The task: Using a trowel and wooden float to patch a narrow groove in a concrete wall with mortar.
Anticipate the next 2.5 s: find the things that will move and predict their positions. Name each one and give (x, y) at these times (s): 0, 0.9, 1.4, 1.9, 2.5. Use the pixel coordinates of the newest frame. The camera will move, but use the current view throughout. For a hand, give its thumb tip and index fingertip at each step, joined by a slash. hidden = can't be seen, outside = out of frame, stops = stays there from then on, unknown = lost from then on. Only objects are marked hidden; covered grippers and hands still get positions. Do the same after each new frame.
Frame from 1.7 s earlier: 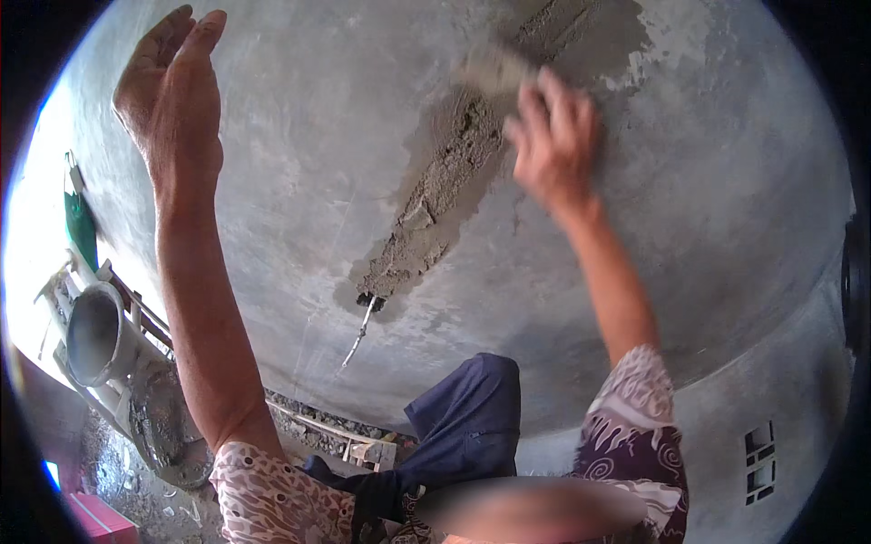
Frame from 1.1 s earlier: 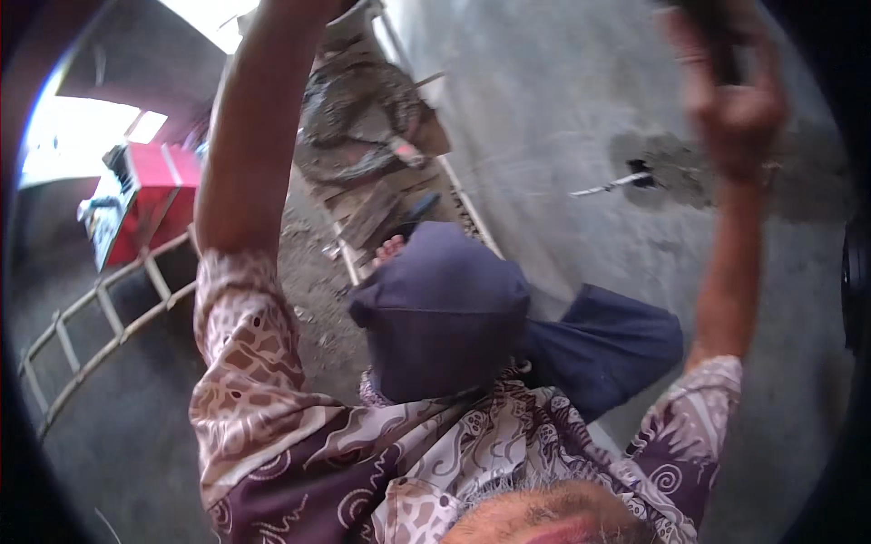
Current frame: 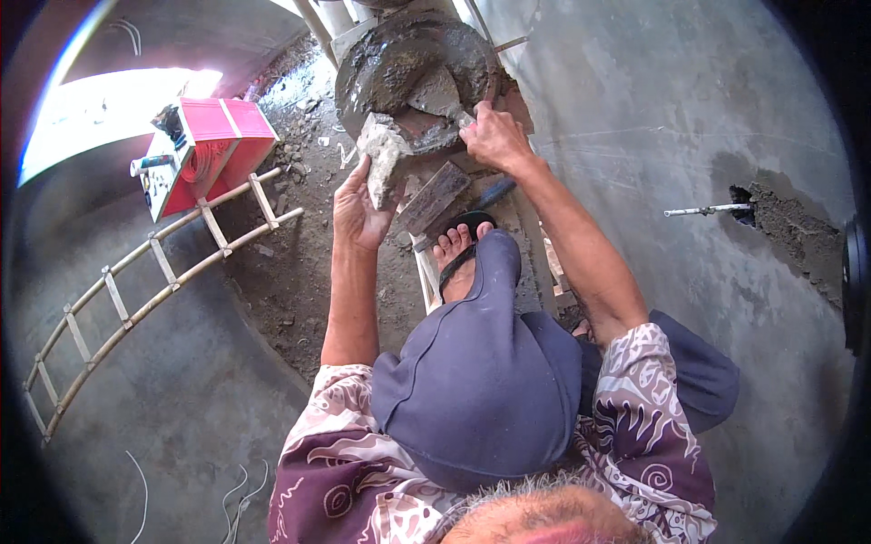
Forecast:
thin flat mortar-stained float: (384, 152) (367, 164) (388, 166) (368, 200) (444, 180)
metal trowel with red-grey handle: (444, 99) (420, 117) (444, 93) (456, 93) (456, 93)
thick wooden block float: (435, 197) (435, 197) (435, 197) (428, 210) (646, 217)
left hand: (357, 156)/(377, 143) (347, 155)/(372, 139) (389, 162)/(383, 159) (360, 200)/(358, 186) (427, 185)/(420, 156)
right hand: (462, 128)/(482, 114) (443, 145)/(458, 126) (468, 116)/(481, 103) (443, 195)/(425, 182) (672, 202)/(633, 202)

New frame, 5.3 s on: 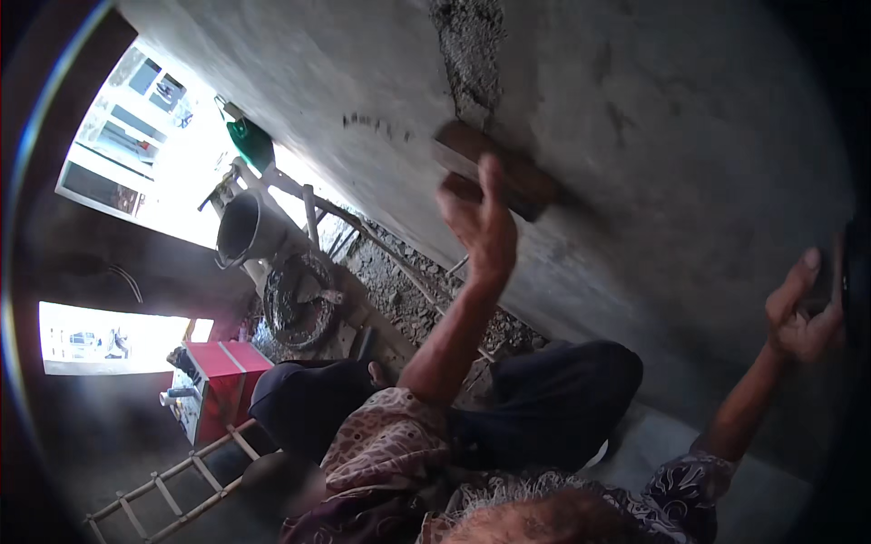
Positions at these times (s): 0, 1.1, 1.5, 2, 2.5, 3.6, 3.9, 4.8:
thick wooden block float: (497, 169) (474, 49) outside outside hidden hidden outside (498, 48)
left hand: (471, 133)/(447, 140) (460, 6)/(402, 31) outside unknown
right hand: (812, 242)/(831, 245) (820, 246)/(831, 228) (816, 246)/(826, 223) (806, 247)/(815, 220) (801, 241)/(811, 213) (802, 241)/(810, 217) (814, 249)/(825, 227) (590, 110)/(580, 73)

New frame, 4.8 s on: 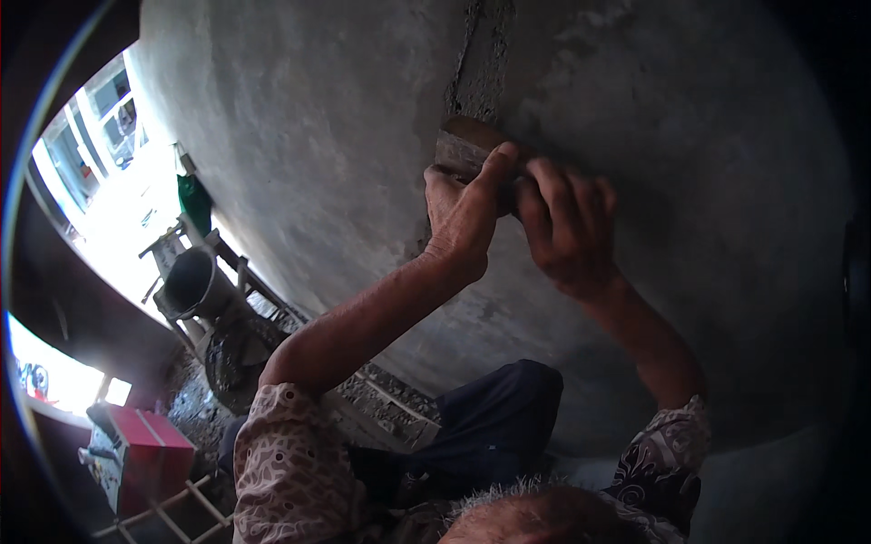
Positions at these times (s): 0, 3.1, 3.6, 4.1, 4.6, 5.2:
thick wooden block float: (485, 160) (433, 273) (440, 262) (426, 188) (464, 180) (499, 83)
right hand: (531, 199)/(529, 178) (453, 290)/(435, 268) (460, 279)/(442, 256) (449, 223)/(436, 190) (486, 210)/(471, 173) (528, 106)/(516, 54)

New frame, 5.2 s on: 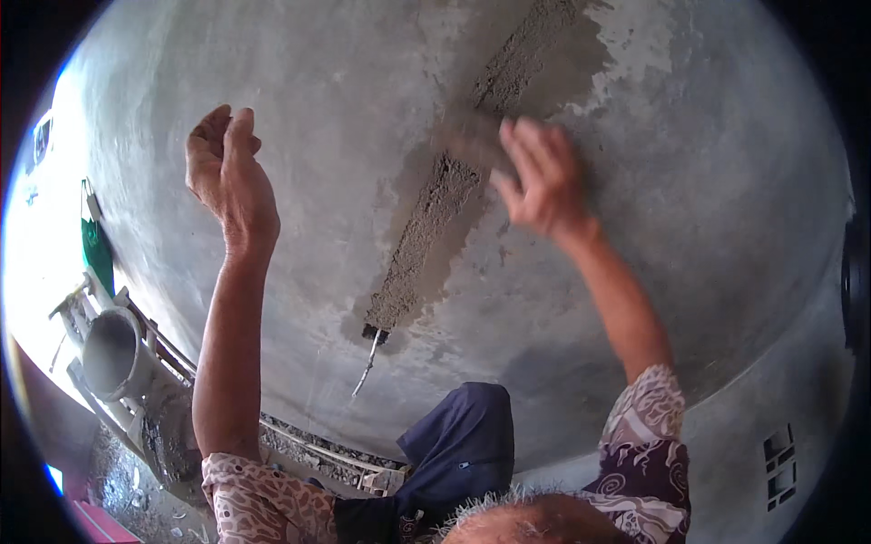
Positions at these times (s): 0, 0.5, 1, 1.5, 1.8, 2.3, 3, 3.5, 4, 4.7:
metal trowel with red-grey handle: (209, 429) (209, 429) (209, 429) (209, 429) (209, 429) (201, 429) (207, 431) (202, 448) (209, 523) (208, 490)
thick wooden block float: (487, 147) (505, 123) (235, 372) (213, 468) (215, 484) (212, 496) (208, 494) (203, 494) (204, 497) (209, 503)
left hand: (246, 103)/(232, 104) (214, 107)/(209, 106) unknown
right hand: (507, 169)/(512, 124) (518, 143)/(526, 102) (259, 353)/(245, 358) (224, 450)/(211, 471) (228, 466)/(230, 469) (225, 435)/(225, 416) (234, 445)/(224, 430) (244, 450)/(236, 441) (244, 484)/(231, 479) (245, 455)/(235, 450)

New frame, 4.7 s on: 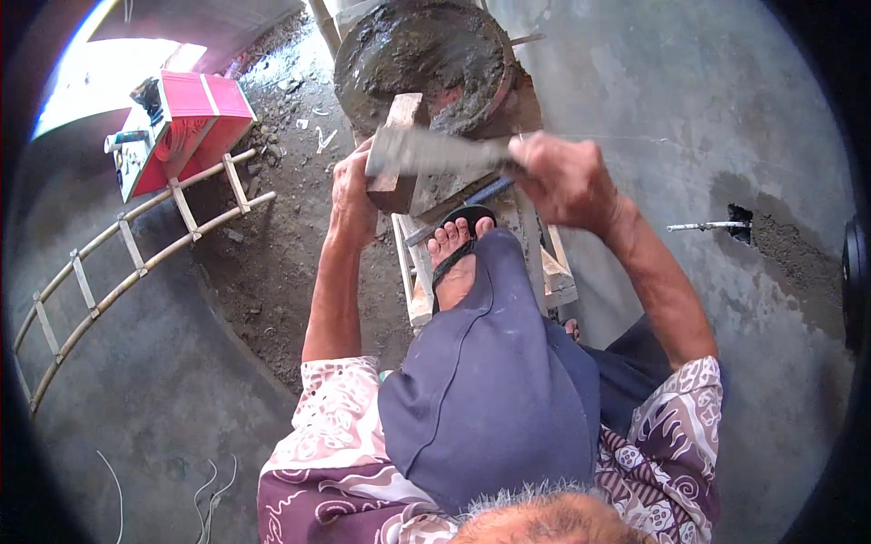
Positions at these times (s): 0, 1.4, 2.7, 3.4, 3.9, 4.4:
metal trowel with red-grey handle: (435, 152) (500, 62) (697, 177) hidden hidden hidden
thick wooden block float: (396, 150) (442, 129) (544, 77) hidden hidden hidden
left hand: (371, 137)/(391, 121) (409, 117)/(432, 116) (532, 119)/(521, 43) unknown
right hand: (526, 152)/(525, 138) (532, 124)/(540, 113) (667, 160)/(645, 167) unknown

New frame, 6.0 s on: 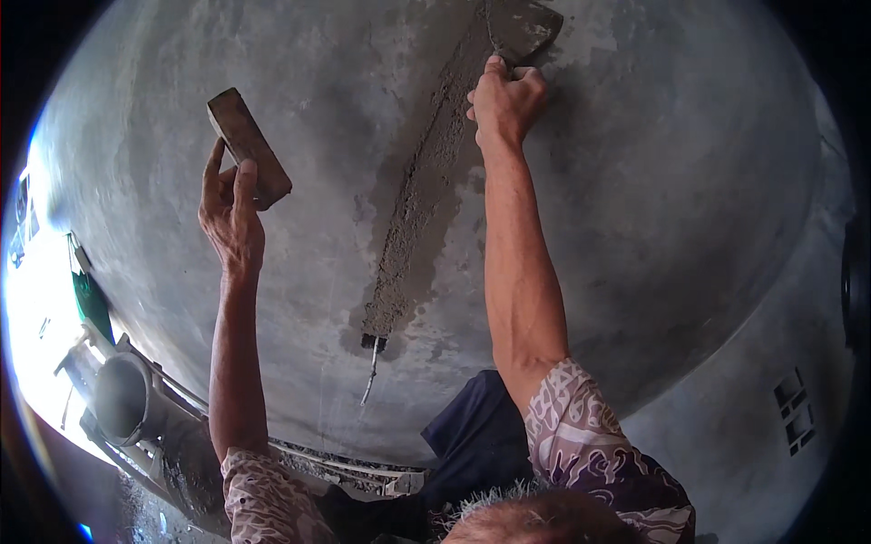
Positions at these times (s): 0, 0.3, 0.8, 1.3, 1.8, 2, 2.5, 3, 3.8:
metal trowel with red-grey handle: (517, 37) (514, 45) (505, 75) (487, 99) (473, 122) (472, 130) (461, 152) (452, 177) (461, 11)
right hand: (495, 56)/(503, 68) (491, 66)/(496, 80) (481, 100)/(486, 115) (464, 130)/(469, 142) (454, 157)/(464, 167) (452, 164)/(462, 175) (442, 185)/(453, 195) (433, 212)/(444, 222) (446, 39)/(459, 54)

